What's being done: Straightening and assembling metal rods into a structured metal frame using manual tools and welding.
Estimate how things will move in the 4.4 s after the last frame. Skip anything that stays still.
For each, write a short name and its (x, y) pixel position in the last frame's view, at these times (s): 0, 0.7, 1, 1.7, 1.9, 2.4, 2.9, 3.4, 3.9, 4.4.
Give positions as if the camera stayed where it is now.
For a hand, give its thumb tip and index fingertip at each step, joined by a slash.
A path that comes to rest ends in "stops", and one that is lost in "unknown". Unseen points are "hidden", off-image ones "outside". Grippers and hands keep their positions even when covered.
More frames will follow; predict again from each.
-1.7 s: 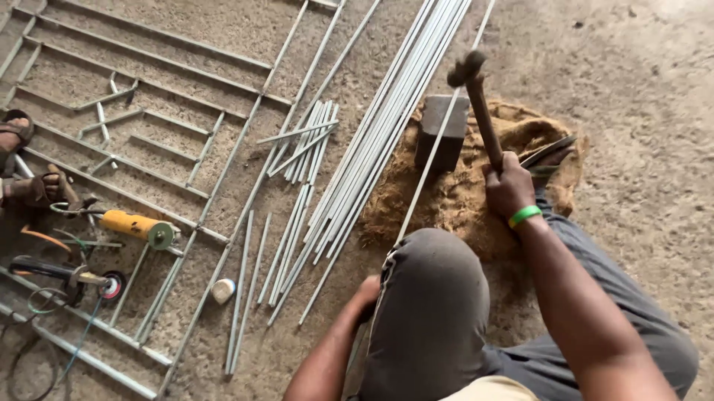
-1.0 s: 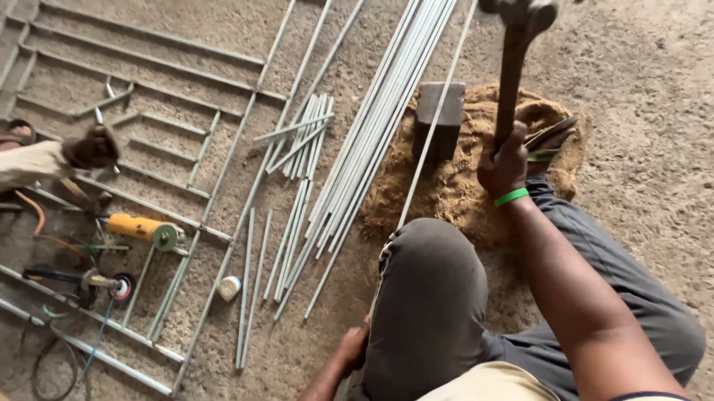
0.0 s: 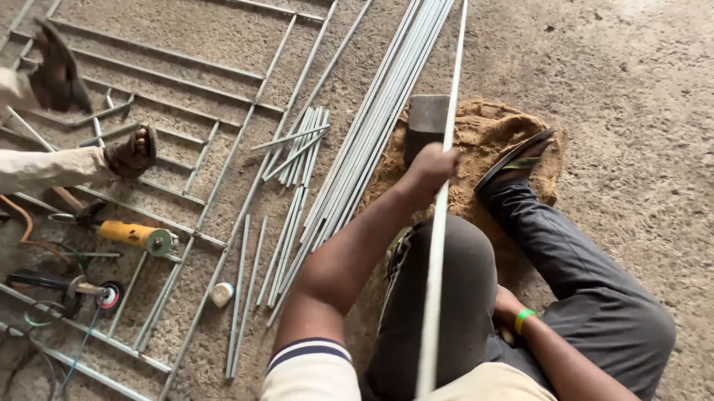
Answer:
wooden-handled ball-peen hammer: (482, 237) (486, 282) (486, 283) (481, 277) (479, 277) (478, 274) (500, 322) (478, 210) (449, 108) (456, 114)
long square metal rod: (447, 150) (502, 136) (498, 137) (504, 138) (501, 139) (496, 136) (442, 147) (398, 180) (399, 180) (398, 196)
left hand: (459, 154)/(458, 159) (457, 63)/(502, 90) (455, 61)/(502, 87) (455, 61)/(480, 81) (452, 63)/(480, 80) (444, 63)/(472, 83) (453, 115)/(454, 130) (386, 223)/(387, 237) (378, 259)/(384, 263) (367, 300)/(374, 310)
right hand: (473, 296)/(471, 297) (474, 289)/(484, 294) (473, 288)/(484, 295) (476, 297)/(486, 295) (474, 298)/(484, 296) (474, 293)/(483, 293) (474, 290)/(474, 296) (477, 232)/(479, 222) (457, 143)/(459, 150) (463, 158)/(472, 154)

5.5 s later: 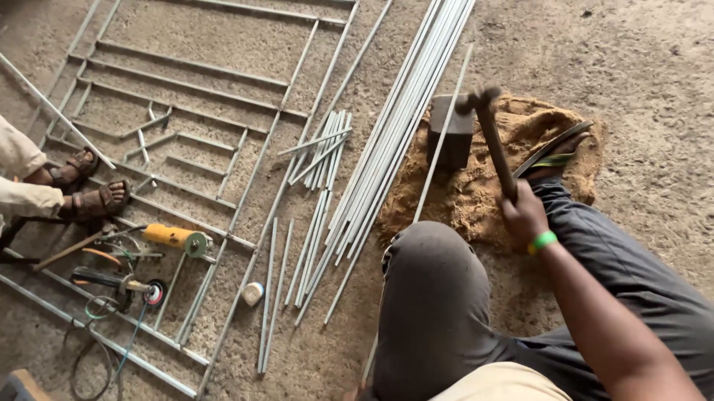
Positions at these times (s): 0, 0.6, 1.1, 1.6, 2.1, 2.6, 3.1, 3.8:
wooden-handled ball-peen hammer: (496, 153) (500, 225) (502, 271) (503, 271) (502, 267) (503, 265) (528, 317) (498, 97)
long square metal rod: hidden (416, 193) (523, 141) (526, 143) (512, 144) (524, 142) (486, 153) (411, 212)
right hand: (500, 198)/(507, 192) (501, 294)/(504, 296) (506, 297)/(511, 295) (504, 294)/(511, 291) (502, 292)/(507, 288) (503, 294)/(511, 295) (496, 282)/(495, 282) (487, 152)/(498, 138)

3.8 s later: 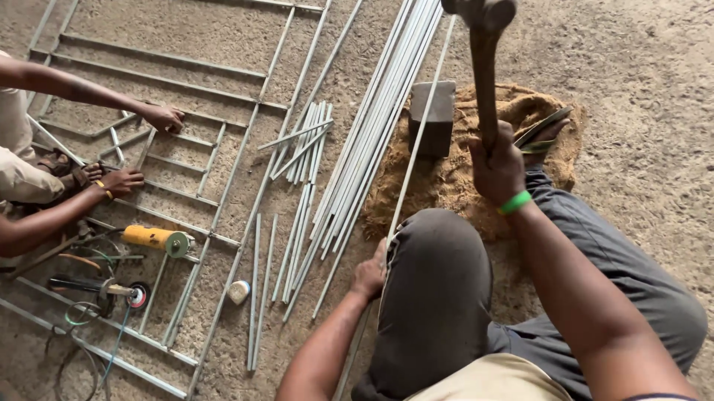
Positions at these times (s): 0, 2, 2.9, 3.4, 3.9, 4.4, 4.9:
wooden-handled ball-peen hammer: (485, 89) (492, 210) (513, 268) (545, 299) stops
long square metal rod: (399, 206) hidden (454, 148) (508, 116) (517, 126) (527, 136) (525, 131)
right hand: (474, 145)/(485, 131) (490, 247)/(497, 250) (497, 280)/(508, 272) (564, 260)/(582, 222) (526, 308)/(538, 291) (546, 335)/(562, 311) (532, 334)/(554, 306)

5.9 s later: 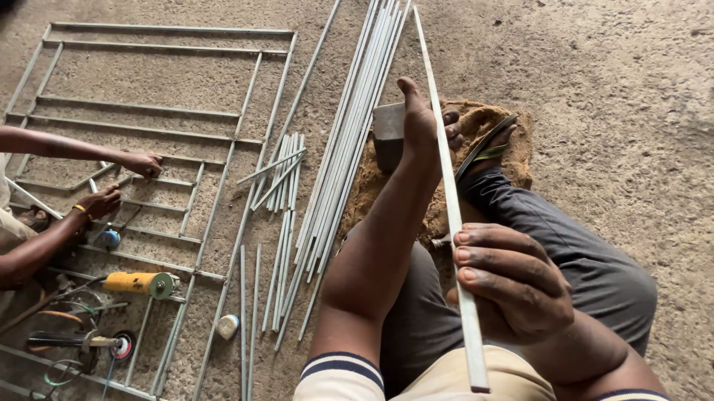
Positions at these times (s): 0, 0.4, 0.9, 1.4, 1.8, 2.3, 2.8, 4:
long square metal rod: (442, 139) (447, 145) (445, 136) (453, 146) (454, 140) (449, 140) (448, 141) (412, 169)
left hand: (396, 83)/(437, 101) (401, 88)/(433, 106) (396, 80)/(430, 98) (404, 92)/(445, 111) (404, 88)/(433, 104) (406, 86)/(429, 99) (407, 85)/(439, 101) (422, 149)/(418, 155)
right hand: (447, 292)/(465, 265) (444, 297)/(461, 270) outside/(585, 375) outside/(620, 365) (546, 368)/(560, 326) (447, 328)/(464, 293) (450, 334)/(459, 301) (439, 313)/(438, 298)

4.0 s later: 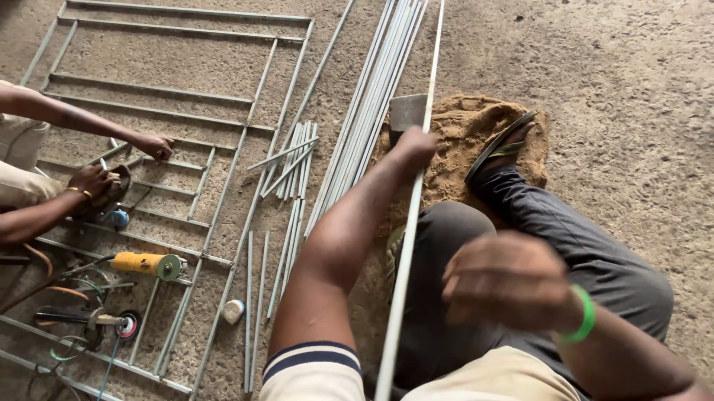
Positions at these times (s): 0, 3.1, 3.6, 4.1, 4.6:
wooden-handled ball-peen hammer: hidden (467, 187) (472, 229) (476, 261) (463, 245)
long square metal rod: (422, 162) (394, 209) (400, 168) (469, 107) (465, 124)
left hand: (432, 141)/(428, 147) (355, 374)/(354, 380) (406, 180)/(406, 187) (420, 47)/(471, 69) (431, 62)/(468, 87)
right hand: (451, 310)/(451, 294) (475, 222)/(480, 224) (485, 296)/(489, 302) (481, 293)/(480, 294) (479, 285)/(485, 289)

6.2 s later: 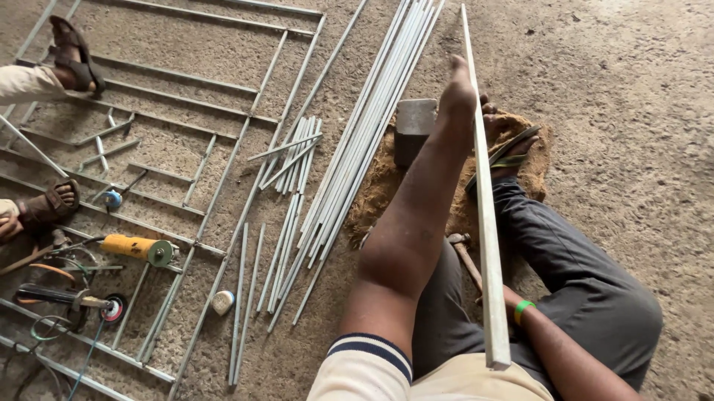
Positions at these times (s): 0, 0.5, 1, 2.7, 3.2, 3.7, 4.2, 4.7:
wooden-handled ball-peen hammer: (471, 267) (466, 205) (458, 102) (450, 97) (455, 85) (470, 178) hidden hidden
long square metal rod: (480, 128) (406, 172) (378, 220) hidden hidden (388, 217) (401, 184) (450, 142)
left hand: (438, 64)/(463, 81) (407, 185)/(407, 185) (379, 233)/(373, 233) unknown
right hand: (477, 300)/(480, 292) (474, 282)/(474, 287) (455, 149)/(467, 136) (450, 138)/(461, 140) (450, 132)/(461, 131) (474, 217)/(481, 223) (471, 297)/(474, 308) (471, 296)/(471, 298)

